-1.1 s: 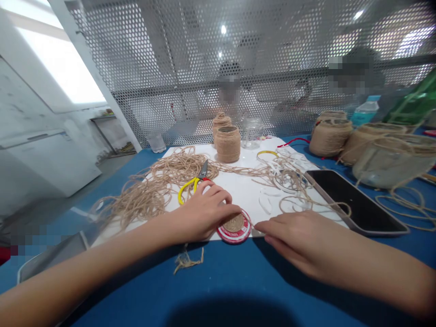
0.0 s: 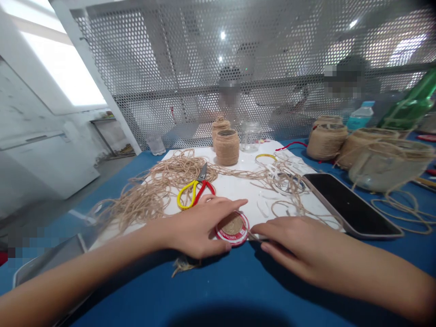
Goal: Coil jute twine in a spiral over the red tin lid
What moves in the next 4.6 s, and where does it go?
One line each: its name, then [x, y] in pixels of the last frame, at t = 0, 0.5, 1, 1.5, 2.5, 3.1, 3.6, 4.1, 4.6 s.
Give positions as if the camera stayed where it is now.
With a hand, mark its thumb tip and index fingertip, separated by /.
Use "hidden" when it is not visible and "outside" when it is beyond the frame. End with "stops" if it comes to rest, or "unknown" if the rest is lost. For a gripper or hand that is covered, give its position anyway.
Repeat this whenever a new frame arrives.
long jute twine strand: [252, 235] [263, 228] [258, 229] [256, 232] [248, 239] [250, 236] [253, 226] [250, 229] [250, 229]
left hand: [230, 242]/[247, 205] [236, 257]/[232, 207] [226, 247]/[239, 208] [231, 248]/[231, 217] [235, 228]/[230, 217] [222, 233]/[240, 201] [242, 256]/[231, 213] [236, 228]/[233, 213] [231, 221]/[235, 222]
right hand: [267, 244]/[256, 246] [279, 223]/[277, 227] [270, 229]/[272, 236] [268, 236]/[272, 246] [262, 250]/[263, 257] [263, 245]/[267, 253] [265, 236]/[255, 231] [263, 238]/[255, 236] [263, 241]/[257, 238]

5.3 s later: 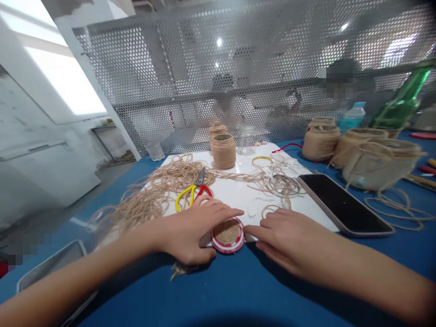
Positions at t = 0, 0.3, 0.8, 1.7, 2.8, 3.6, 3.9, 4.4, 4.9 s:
red tin lid: [228, 234] [226, 230] [224, 221] [230, 229] stops
long jute twine strand: [247, 233] [248, 224] [245, 223] [255, 208] [253, 201] [259, 207] [260, 218] [256, 234] [244, 244]
left hand: [215, 253]/[243, 216] [228, 257]/[236, 211] [230, 245]/[227, 212] [222, 221]/[221, 220] [220, 219]/[221, 221] [220, 220]/[229, 219] [219, 221]/[232, 218] stops
right hand: [259, 241]/[250, 239] [262, 235]/[248, 227] [264, 228]/[248, 222] [265, 209]/[265, 210] [262, 199]/[267, 203] [268, 204]/[272, 208] [273, 218]/[276, 224] [269, 239]/[272, 247] [264, 259]/[255, 263]

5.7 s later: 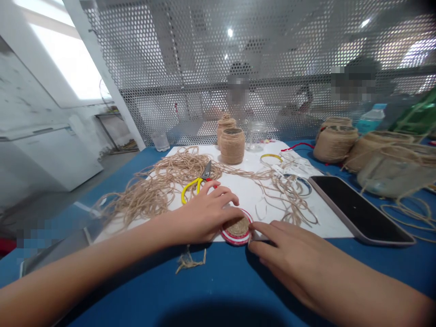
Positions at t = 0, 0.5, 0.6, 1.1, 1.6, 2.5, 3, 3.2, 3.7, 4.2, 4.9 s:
red tin lid: [237, 226] [236, 226] [236, 226] [236, 227] [235, 230] [228, 218] stops
long jute twine strand: [252, 233] [249, 231] [248, 231] [248, 237] [251, 225] [282, 198] [314, 199] [316, 191] [333, 189] [327, 200] [303, 196]
left hand: [229, 222]/[246, 218] [229, 223]/[246, 220] [228, 224]/[246, 220] [231, 217]/[242, 212] [226, 245]/[247, 212] [238, 231]/[218, 213] stops
right hand: [267, 258]/[255, 259] [257, 256]/[245, 251] [255, 256]/[245, 251] [267, 270]/[253, 263] [261, 249]/[257, 247] [306, 209]/[281, 192] [323, 186]/[322, 179] [350, 163]/[343, 170] [400, 154]/[417, 155] [373, 177]/[362, 174] [259, 218]/[240, 204]

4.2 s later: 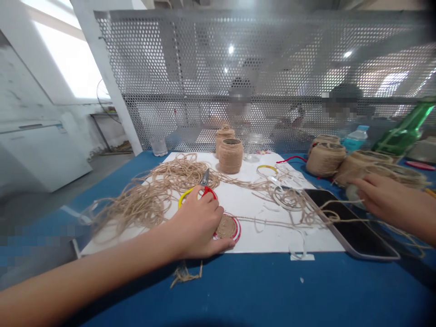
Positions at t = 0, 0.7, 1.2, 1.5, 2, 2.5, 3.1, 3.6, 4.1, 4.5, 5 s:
long jute twine strand: [320, 213] [300, 209] [245, 219] [243, 223] [246, 230] [247, 231] [246, 234] [243, 239] [244, 238] [247, 236] [251, 231]
left hand: [236, 241]/[216, 223] [236, 242]/[217, 222] [236, 244]/[216, 223] [236, 243]/[217, 223] [235, 243]/[226, 212] [236, 242]/[229, 222] [235, 242]/[239, 229] [233, 242]/[235, 233] [236, 237]/[242, 229] [216, 246]/[236, 231] [241, 268]/[229, 218]
right hand: [361, 193]/[351, 189] [258, 229]/[239, 215] [252, 221]/[253, 227] [256, 229]/[250, 231] [253, 237]/[244, 240] [252, 236]/[245, 245] [248, 240]/[244, 254] [248, 251]/[242, 255] [252, 247]/[245, 252] [251, 242]/[244, 250] [256, 237]/[251, 243]

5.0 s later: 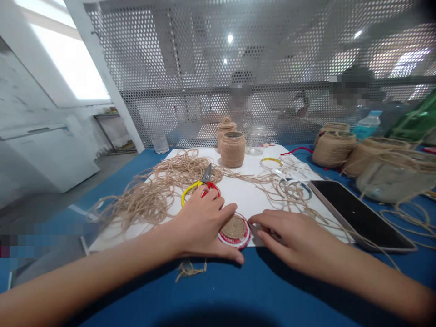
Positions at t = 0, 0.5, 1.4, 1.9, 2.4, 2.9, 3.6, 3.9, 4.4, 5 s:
left hand: [245, 263]/[232, 213] [235, 255]/[246, 210] [232, 216]/[238, 216] [231, 219]/[236, 221] [233, 218]/[237, 214] [230, 217]/[235, 217] [237, 248]/[250, 204] [240, 247]/[244, 200] [246, 256]/[229, 211] [245, 249]/[235, 215]
right hand: [260, 231]/[255, 237] [262, 230]/[255, 233] [262, 234]/[260, 239] [262, 231]/[252, 228] [261, 231]/[257, 233] [261, 233]/[258, 233] [266, 226]/[268, 231] [268, 226]/[265, 227] [269, 220]/[272, 225] [264, 232]/[266, 235]

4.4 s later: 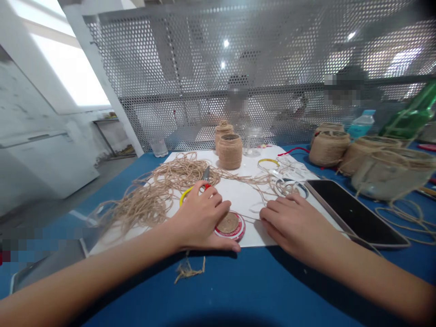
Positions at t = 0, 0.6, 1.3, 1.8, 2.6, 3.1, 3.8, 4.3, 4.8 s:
long jute twine strand: [256, 219] [252, 223] [247, 234] [248, 235] [255, 231] [285, 222] [297, 203] [278, 219] [295, 200]
left hand: [242, 255]/[227, 212] [242, 248]/[232, 216] [241, 247]/[234, 218] [240, 245]/[236, 221] [235, 229]/[238, 217] [243, 248]/[246, 245] [241, 242]/[240, 243] [240, 242]/[239, 246] [238, 243]/[237, 247]
right hand: [265, 220]/[268, 225] [260, 232]/[262, 235] [256, 243]/[250, 244] [256, 247]/[250, 244] [268, 231]/[250, 223] [296, 206]/[280, 209] [338, 175]/[340, 179] [320, 213]/[291, 193] [321, 180]/[320, 184]

